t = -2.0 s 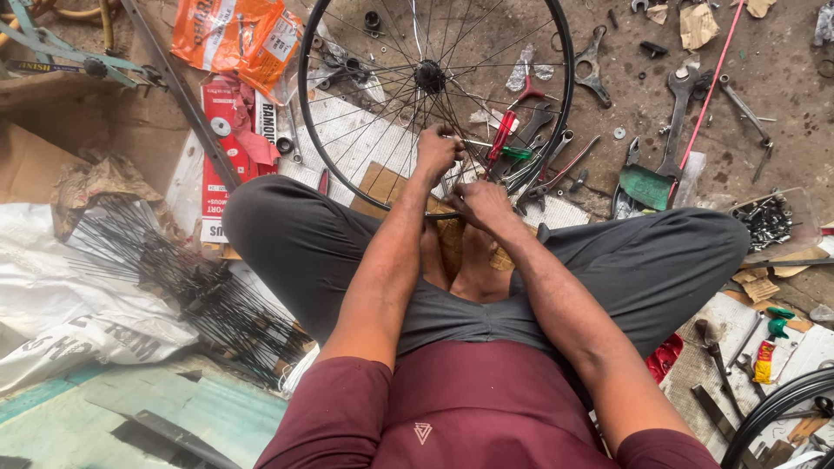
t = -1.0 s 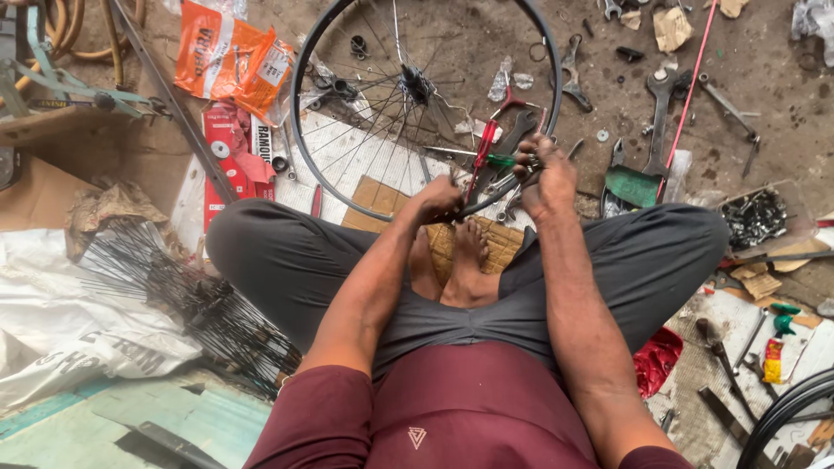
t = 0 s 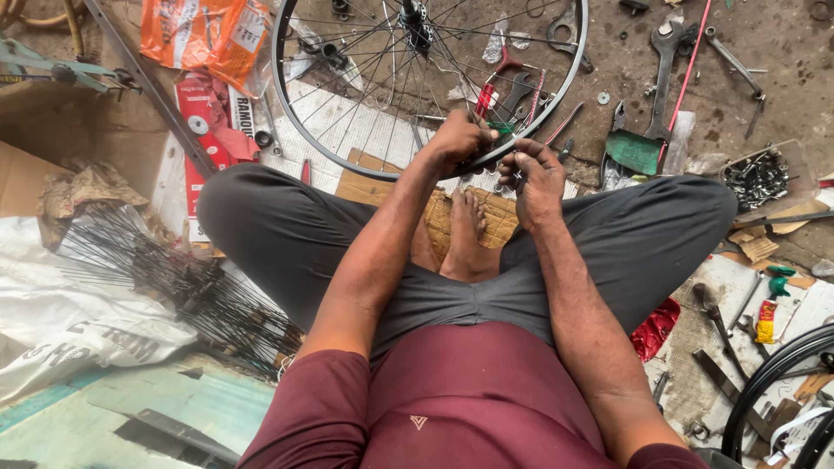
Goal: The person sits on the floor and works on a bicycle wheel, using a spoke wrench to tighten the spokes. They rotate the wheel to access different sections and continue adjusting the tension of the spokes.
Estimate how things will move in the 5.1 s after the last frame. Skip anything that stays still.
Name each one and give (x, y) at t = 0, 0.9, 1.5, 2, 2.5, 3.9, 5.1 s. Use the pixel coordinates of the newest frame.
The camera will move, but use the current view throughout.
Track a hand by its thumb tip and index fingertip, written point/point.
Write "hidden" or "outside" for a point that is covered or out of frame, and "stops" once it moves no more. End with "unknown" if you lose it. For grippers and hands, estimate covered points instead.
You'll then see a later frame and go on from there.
spoked bicycle wheel with black rim: (418, 31) (421, 40) (420, 40) (423, 41) (425, 42) (426, 44) (431, 53)
left hand: (497, 132)/(487, 139) (501, 124)/(494, 134) (501, 133)/(492, 141) (508, 133)/(500, 144) (510, 129)/(500, 138) (499, 125)/(495, 137) (510, 149)/(503, 158)
right hand: (521, 155)/(518, 145) (502, 162)/(508, 157) (503, 163)/(511, 161) (503, 163)/(511, 161) (508, 160)/(515, 162) (505, 161)/(511, 160) (511, 164)/(513, 159)

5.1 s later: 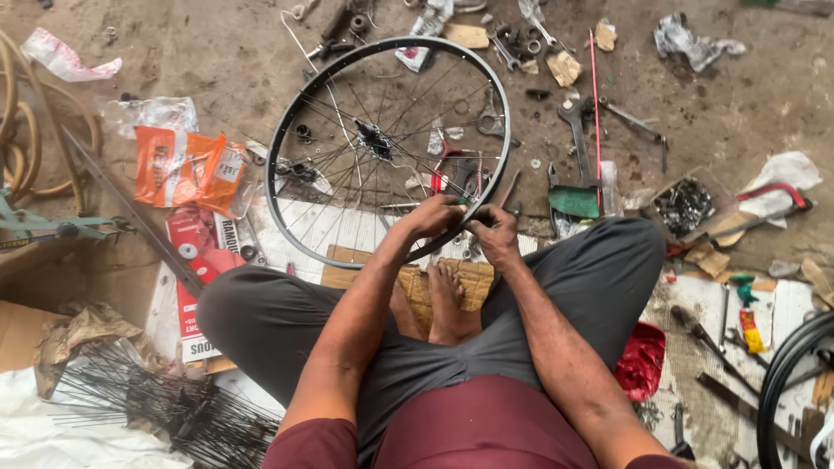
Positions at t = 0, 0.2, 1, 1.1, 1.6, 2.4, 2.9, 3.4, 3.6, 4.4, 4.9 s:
spoked bicycle wheel with black rim: (379, 145) (379, 141) (381, 149) (386, 143) (381, 142) (378, 148) (375, 147) (373, 144) (372, 135) (364, 134) (366, 149)
left hand: (464, 209)/(461, 217) (465, 208)/(464, 211) (462, 207)/(457, 211) (464, 206)/(458, 215) (466, 209)/(461, 212) (468, 207)/(461, 215) (468, 204)/(461, 217) (464, 207)/(460, 212) (463, 196)/(455, 204) (453, 213)/(445, 201) (456, 203)/(453, 208)

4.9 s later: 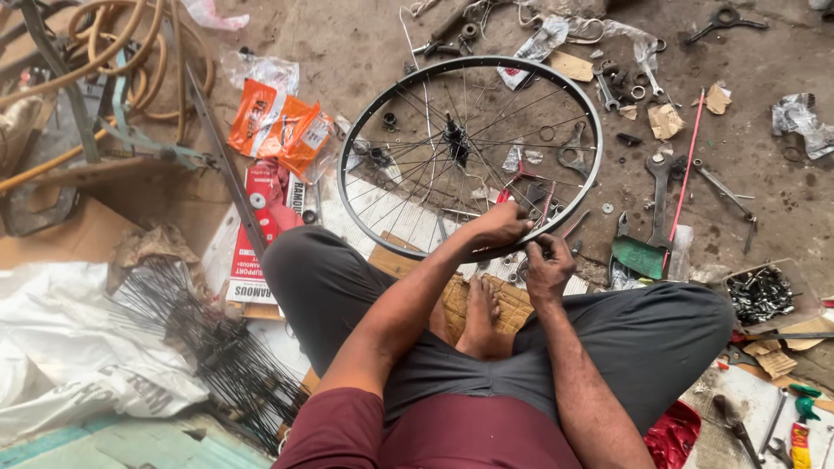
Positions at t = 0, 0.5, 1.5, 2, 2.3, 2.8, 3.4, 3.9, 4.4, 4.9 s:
spoked bicycle wheel with black rim: (460, 147) (459, 146) (458, 153) (454, 159) (458, 159) (454, 163) (455, 164) (459, 158) (460, 162) (455, 142)
left hand: (531, 223)/(526, 227) (534, 224)/(528, 225) (521, 245)/(516, 247) (507, 261)/(502, 261) (507, 257)/(508, 255) (507, 264)/(496, 264) (508, 265)/(501, 267) (507, 267)/(499, 269) (520, 262)/(514, 263) (526, 235)/(518, 239)
right hand: (533, 243)/(538, 239) (531, 241)/(535, 238) (522, 254)/(527, 252) (476, 181)/(486, 166) (450, 150)/(443, 148) (556, 89)/(558, 99) (495, 148)/(509, 133) (439, 161)/(446, 169) (595, 142)/(584, 162) (529, 248)/(534, 249)

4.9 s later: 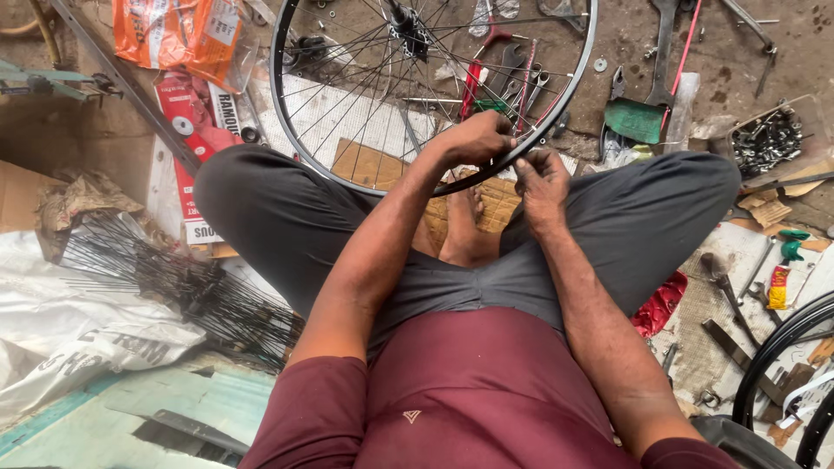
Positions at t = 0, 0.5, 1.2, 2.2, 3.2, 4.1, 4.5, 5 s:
left hand: (514, 145)/(504, 151) (514, 130)/(502, 141) (529, 125)/(525, 122) (524, 137)/(521, 141) (531, 133)/(527, 140) (524, 132)/(511, 147) (526, 132)/(516, 146) (486, 166)/(472, 165)
right hand: (518, 161)/(525, 161) (518, 152)/(523, 147) (529, 145)/(532, 137) (527, 152)/(531, 142) (526, 151)/(527, 143) (523, 156)/(524, 148) (523, 156)/(523, 151) (536, 127)/(539, 133)

